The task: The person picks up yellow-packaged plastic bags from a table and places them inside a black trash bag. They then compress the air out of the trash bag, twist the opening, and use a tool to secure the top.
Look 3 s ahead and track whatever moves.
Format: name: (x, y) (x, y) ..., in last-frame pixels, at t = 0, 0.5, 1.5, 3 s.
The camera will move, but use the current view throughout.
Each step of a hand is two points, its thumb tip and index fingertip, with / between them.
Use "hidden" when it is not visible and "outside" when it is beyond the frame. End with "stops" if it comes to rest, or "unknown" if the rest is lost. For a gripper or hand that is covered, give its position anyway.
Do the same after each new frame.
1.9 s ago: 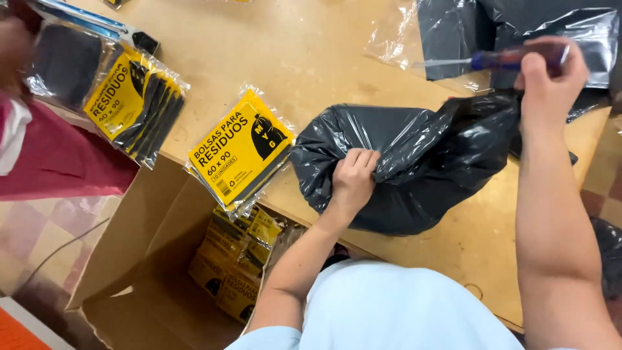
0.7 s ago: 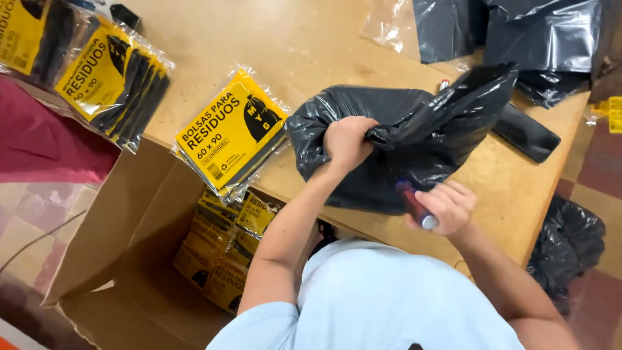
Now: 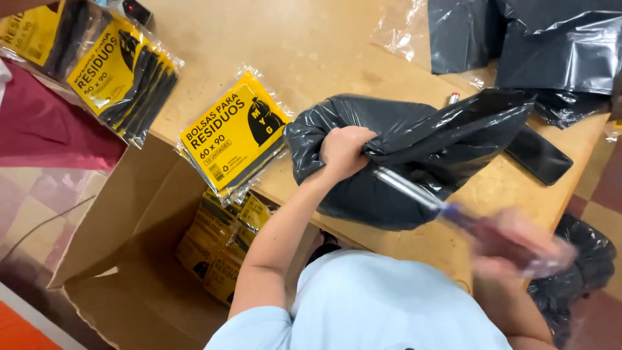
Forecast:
screwdriver with maroon and blue handle: (466, 222) (461, 170) (454, 99) (454, 99)
left hand: (362, 151)/(374, 142) (363, 154)/(376, 148) (371, 148)/(376, 145) (314, 149)/(310, 141)
right hand: (514, 262)/(526, 238) (490, 134)/(491, 127) (392, 178)/(408, 137) (404, 147)/(415, 143)

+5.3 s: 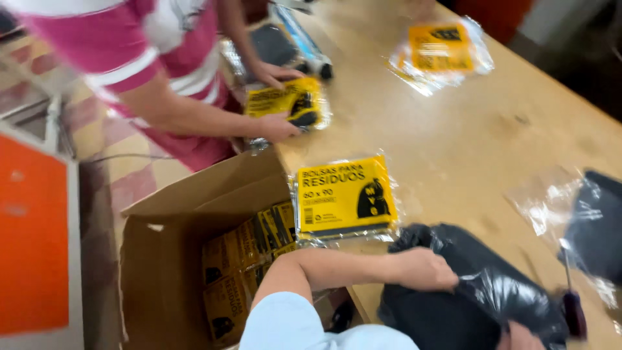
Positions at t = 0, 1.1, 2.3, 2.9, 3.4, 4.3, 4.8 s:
filled black trash bag: (462, 290) (458, 308) (450, 341) (419, 316) (432, 304) (438, 299) (428, 312)
left hand: (452, 291)/(445, 282) (441, 292)/(419, 280) (429, 314)/(389, 290) (391, 326)/(374, 316) outside (433, 326)/(424, 310) (447, 314)/(450, 312)
right hand: (509, 322)/(509, 316) (483, 338)/outside outside (486, 316)/(488, 343) (407, 257)/(419, 281) (444, 308)/(439, 317) (448, 316)/(438, 307)

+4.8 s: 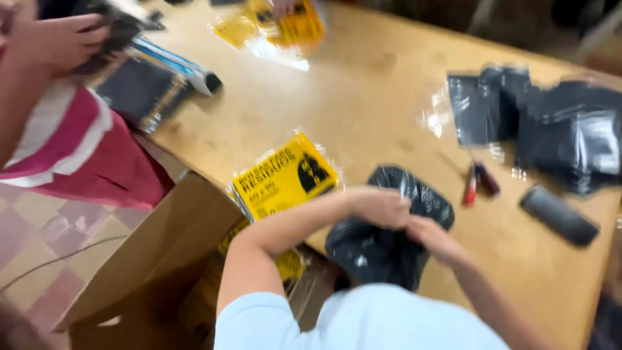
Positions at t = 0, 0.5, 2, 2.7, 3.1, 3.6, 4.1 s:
filled black trash bag: (391, 228) (399, 223) (399, 227) (408, 203) (405, 201) (401, 199) (402, 206)
left hand: (402, 218)/(404, 216) (399, 219)/(410, 213) (388, 236)/(380, 233) (418, 226)/(389, 228) (401, 218)/(378, 223) (387, 227)/(366, 228) (384, 228)/(366, 231)
right hand: (407, 223)/(396, 222) (401, 220)/(400, 232) (397, 235)/(402, 235) (413, 226)/(426, 232) (412, 216)/(427, 221) (417, 214)/(436, 219) (422, 215)/(435, 220)

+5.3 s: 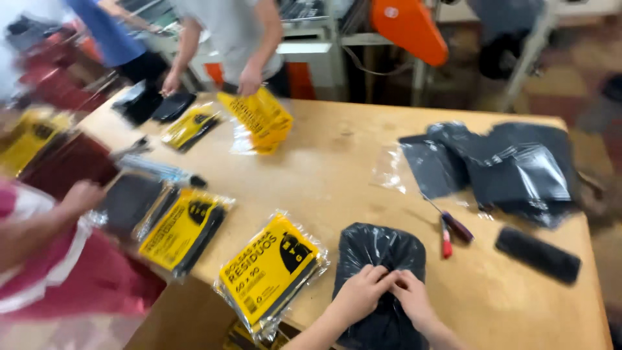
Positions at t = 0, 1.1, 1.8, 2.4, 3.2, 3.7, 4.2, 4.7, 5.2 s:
filled black trash bag: (381, 282) (380, 290) (381, 284) (376, 257) stops
red-capped marker: (445, 237) (445, 237) (445, 237) (445, 237) (447, 236) (468, 266) outside outside (392, 344)
left hand: (377, 288)/(395, 273) (374, 263)/(374, 276) (363, 258)/(362, 262) (343, 240)/(334, 244) (372, 268)/(370, 267) (399, 321)/(391, 310) outside (394, 331)/(385, 316) (391, 290)/(389, 281)
right hand: (386, 280)/(390, 281) (391, 281)/(397, 291) (413, 314)/(421, 310) (408, 261)/(414, 244) (443, 239)/(456, 236) (449, 274)/(452, 269) outside (450, 346)/(454, 332) (380, 331)/(383, 317)

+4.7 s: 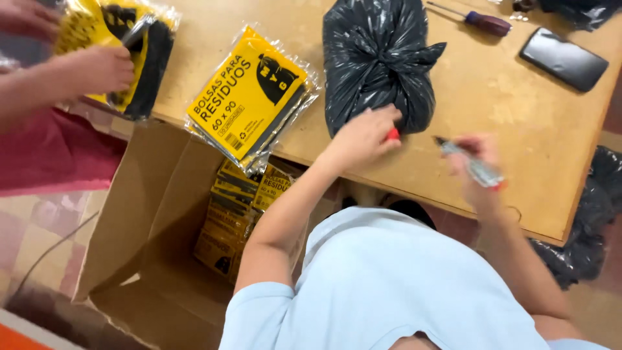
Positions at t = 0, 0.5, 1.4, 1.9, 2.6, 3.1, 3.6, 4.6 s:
filled black trash bag: (377, 63) (382, 69) (384, 67) (383, 67) (383, 67) (390, 56) (386, 64) (380, 101)
red-capped marker: (470, 163) (393, 162) (413, 165) (453, 146) (430, 157) (470, 84) (454, 37) (461, 31)
left hand: (400, 146)/(390, 133) (401, 105)/(397, 97) (398, 102)/(399, 86) (395, 157)/(394, 146) (391, 151)/(389, 152) (392, 86)/(396, 68) (372, 83)/(378, 56) (377, 102)/(379, 90)
right hand: (455, 155)/(463, 142) (380, 150)/(386, 136) (401, 155)/(406, 143) (427, 141)/(427, 137) (409, 152)/(410, 159) (453, 85)/(458, 103) (444, 58)/(460, 50) (416, 101)/(409, 102)

